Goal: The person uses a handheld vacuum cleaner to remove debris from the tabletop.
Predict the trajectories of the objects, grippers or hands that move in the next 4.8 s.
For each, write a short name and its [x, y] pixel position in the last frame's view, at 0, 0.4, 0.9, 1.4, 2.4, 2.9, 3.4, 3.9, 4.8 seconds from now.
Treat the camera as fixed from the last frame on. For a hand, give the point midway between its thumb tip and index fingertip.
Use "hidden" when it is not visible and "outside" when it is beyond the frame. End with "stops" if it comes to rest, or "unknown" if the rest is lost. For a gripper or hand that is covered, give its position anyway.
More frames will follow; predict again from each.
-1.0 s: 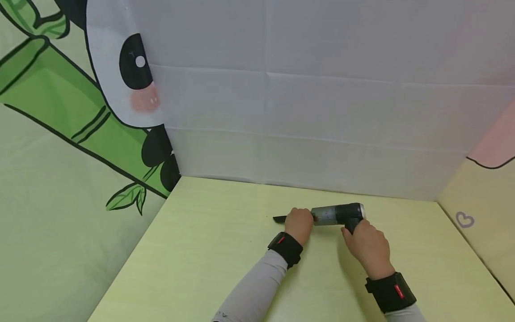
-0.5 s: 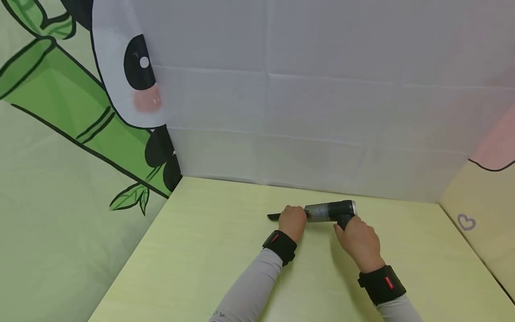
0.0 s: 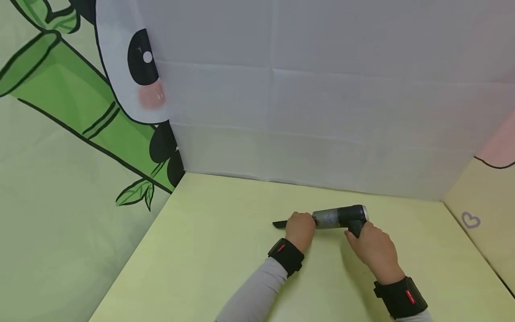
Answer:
black handheld vacuum cleaner: [333, 218] [344, 239] [347, 255] [365, 247] [357, 213] [349, 214] [356, 214] [378, 212] [414, 217]
left hand: [298, 228] [306, 249] [306, 270] [323, 255] [317, 210] [312, 212] [319, 211] [340, 207] [371, 212]
right hand: [346, 237] [359, 258] [363, 275] [380, 269] [366, 234] [358, 234] [365, 234] [387, 233] [424, 236]

